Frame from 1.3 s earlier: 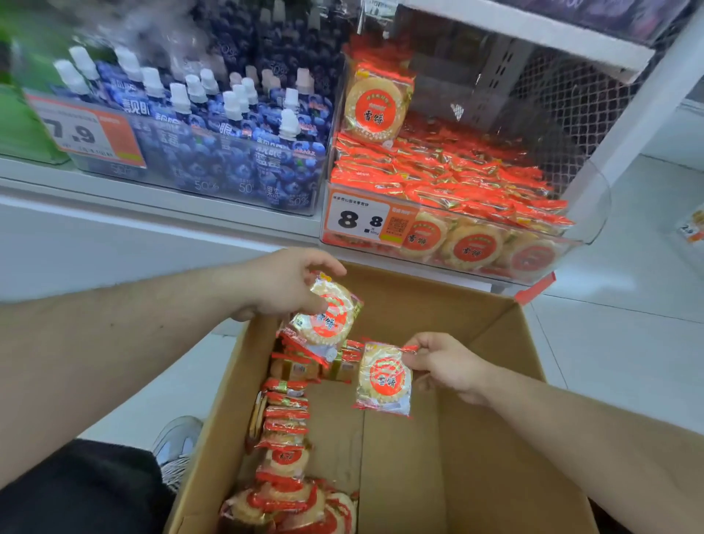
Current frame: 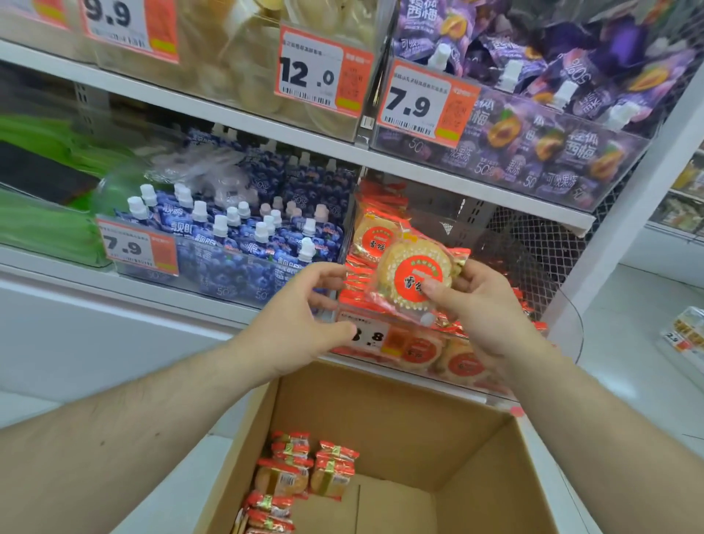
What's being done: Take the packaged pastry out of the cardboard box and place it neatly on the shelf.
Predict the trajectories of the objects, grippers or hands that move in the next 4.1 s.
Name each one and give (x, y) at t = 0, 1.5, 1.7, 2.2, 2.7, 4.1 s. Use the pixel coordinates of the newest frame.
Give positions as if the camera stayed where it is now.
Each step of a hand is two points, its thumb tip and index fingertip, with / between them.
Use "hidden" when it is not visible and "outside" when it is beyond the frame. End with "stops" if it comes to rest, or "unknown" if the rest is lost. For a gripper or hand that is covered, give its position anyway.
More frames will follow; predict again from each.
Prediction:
red-trimmed rice cracker packet: (416, 275) (377, 251) stops
red-trimmed rice cracker packet: hidden hidden hidden hidden outside (309, 474)
left hand: (358, 323)/(352, 266) (352, 341)/(348, 297) (352, 340)/(347, 311) unknown
right hand: (419, 285)/(424, 268) (376, 261)/(403, 255) (390, 261)/(417, 248) outside outside outside

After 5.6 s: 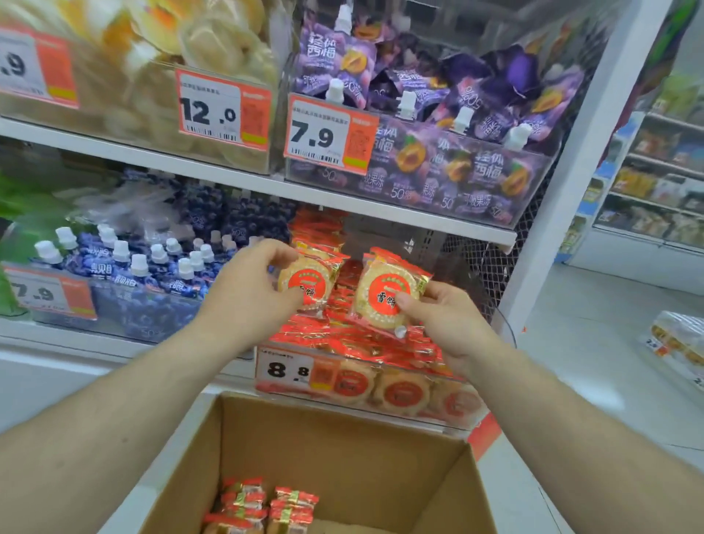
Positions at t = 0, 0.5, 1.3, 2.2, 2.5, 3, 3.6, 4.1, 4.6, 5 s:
red-trimmed rice cracker packet: (388, 293) (362, 243) stops
red-trimmed rice cracker packet: (290, 521) (290, 521) (290, 521) (290, 521) (290, 521) (282, 532) (248, 489) (244, 475) (282, 484) hidden
red-trimmed rice cracker packet: hidden hidden hidden hidden hidden hidden (283, 519) outside (339, 468) (320, 454)
left hand: (303, 286)/(302, 263) (272, 284)/(280, 258) (276, 295)/(274, 252) (271, 467)/(283, 461) (270, 475)/(280, 469) (250, 500)/(261, 474) (242, 497)/(267, 445) (223, 484)/(267, 435) (265, 491)/(308, 433) (321, 469)/(323, 408)
right hand: (395, 296)/(394, 294) (366, 247)/(373, 249) (346, 258)/(368, 259) (304, 470)/(302, 464) (296, 501)/(312, 518) outside (300, 510)/(309, 521) outside/(314, 533) (351, 505)/(369, 489) (327, 485)/(346, 483)

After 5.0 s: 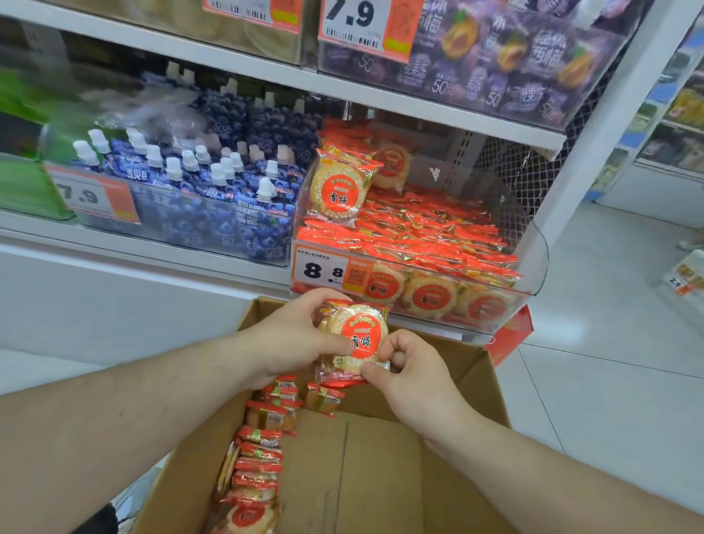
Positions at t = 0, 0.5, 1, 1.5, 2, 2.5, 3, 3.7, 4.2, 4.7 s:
red-trimmed rice cracker packet: (356, 339) (365, 321) (419, 200) (397, 172) (389, 175) stops
red-trimmed rice cracker packet: (324, 399) (324, 399) (324, 399) (324, 399) (324, 399) (324, 399) (324, 399) (311, 399) (318, 396) (303, 410)
left hand: (358, 350)/(358, 303) (360, 326)/(378, 258) (350, 246)/(348, 184) (302, 217)/(301, 177) (300, 222)/(313, 183) (303, 221)/(307, 179) (327, 307)/(332, 298) (293, 360)/(307, 351) (292, 375)/(300, 343) (294, 402)/(322, 386)
right hand: (362, 365)/(380, 363) (364, 320)/(378, 299) (417, 206)/(425, 193) (397, 165)/(415, 164) (396, 180)/(400, 183) (393, 173)/(415, 181) (356, 253)/(355, 258) (321, 389)/(330, 396) (319, 425)/(318, 415) (310, 466)/(312, 486)

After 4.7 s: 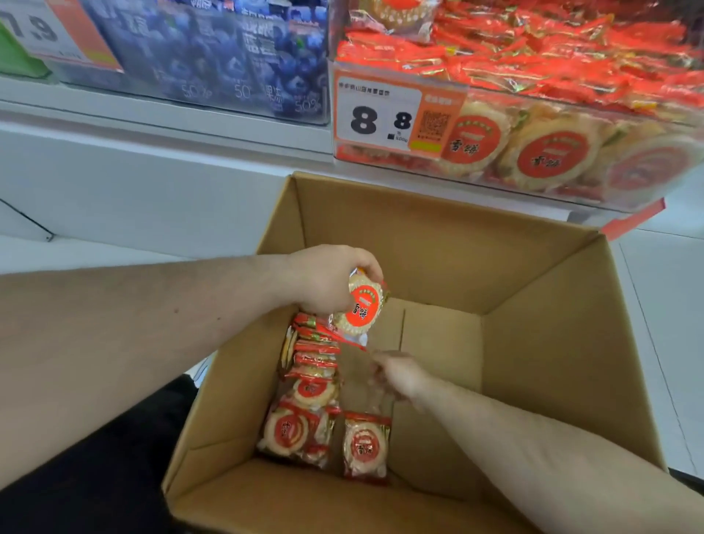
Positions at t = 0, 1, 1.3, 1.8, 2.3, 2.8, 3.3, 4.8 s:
red-trimmed rice cracker packet: (359, 306) (364, 274) (381, 263) hidden hidden hidden hidden hidden
red-trimmed rice cracker packet: hidden (437, 345) (494, 319) (459, 248) (471, 185) outside outside hidden
left hand: (347, 297)/(379, 279) (348, 279)/(392, 241) (351, 277)/(412, 220) (401, 277)/(475, 180) (457, 217)/(479, 43) (383, 65)/outside (384, 83)/outside (352, 334)/(365, 326)
right hand: (368, 353)/(371, 372) (448, 332)/(450, 323) (509, 310)/(509, 290) (488, 229)/(491, 211) (485, 185)/(497, 145) outside outside unknown

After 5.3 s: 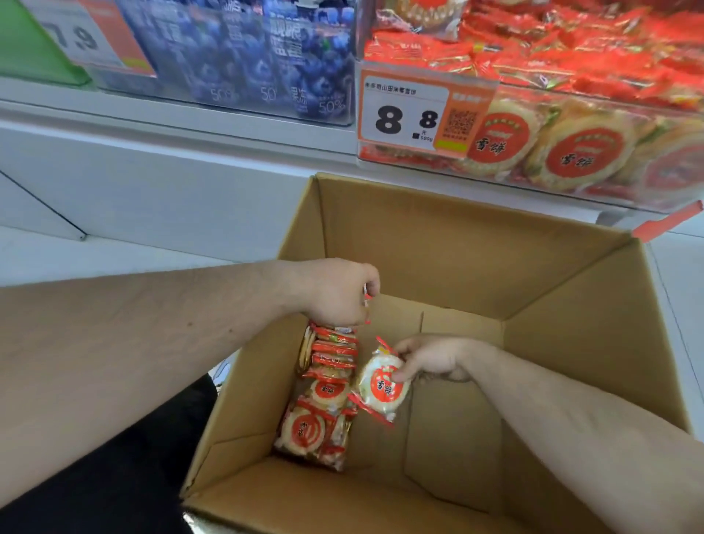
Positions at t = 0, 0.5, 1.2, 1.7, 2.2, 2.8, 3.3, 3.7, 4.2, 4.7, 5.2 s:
red-trimmed rice cracker packet: (382, 383) (337, 315) (359, 303) (436, 241) hidden hidden hidden hidden hidden hidden hidden
red-trimmed rice cracker packet: hidden hidden (414, 350) (514, 229) (485, 216) outside outside outside outside stops
red-trimmed rice cracker packet: hidden hidden hidden hidden hidden hidden hidden hidden (314, 332) (334, 322) (349, 310)
left hand: (370, 315)/(377, 293) (338, 296)/(369, 279) (355, 275)/(396, 265) (404, 245)/(462, 175) (496, 230)/(526, 126) (452, 13)/outside (437, 71)/outside (437, 78)/outside (399, 181)/(420, 165) (344, 260)/(359, 255) (329, 238)/(328, 235)
right hand: (387, 386)/(381, 373) (362, 371)/(359, 382) (420, 361)/(431, 365) (521, 262)/(516, 248) (495, 247)/(509, 200) outside outside outside (509, 44)/(472, 31) (352, 327)/(345, 320) (361, 330)/(361, 326)

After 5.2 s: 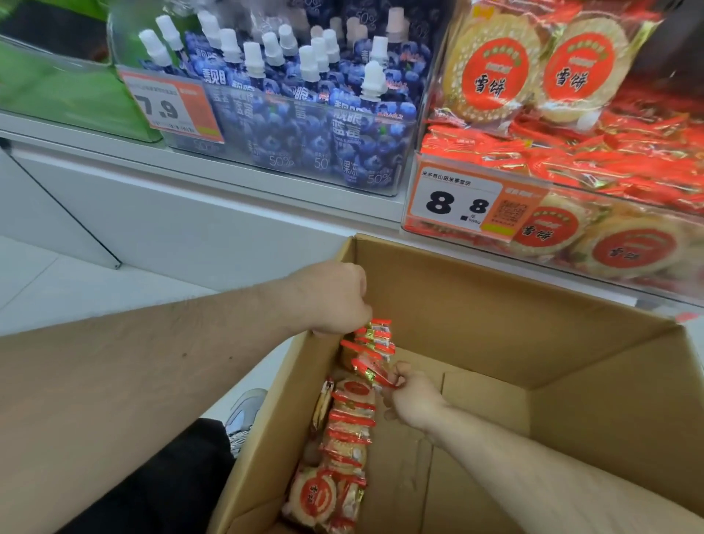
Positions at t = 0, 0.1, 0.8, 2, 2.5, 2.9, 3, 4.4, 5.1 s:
red-trimmed rice cracker packet: (374, 369) (373, 354) (369, 298) (495, 325) hidden hidden hidden hidden hidden
red-trimmed rice cracker packet: (354, 392) (354, 392) (355, 389) (572, 318) (544, 310) (611, 282) (687, 161) (588, 84) (592, 81)
left hand: (367, 301)/(364, 296) (376, 301)/(358, 289) (375, 297)/(395, 263) (465, 362)/(525, 264) (521, 345)/(569, 224) (560, 309)/(661, 74) (540, 227)/outside (469, 199)/(460, 107) (376, 314)/(391, 310)
right hand: (385, 391)/(385, 388) (390, 380)/(395, 380) (359, 405)/(361, 398) (609, 383)/(637, 390) (581, 385)/(597, 355) (589, 294)/(623, 243) (670, 188)/outside (619, 95)/(694, 66) (383, 372)/(376, 354)

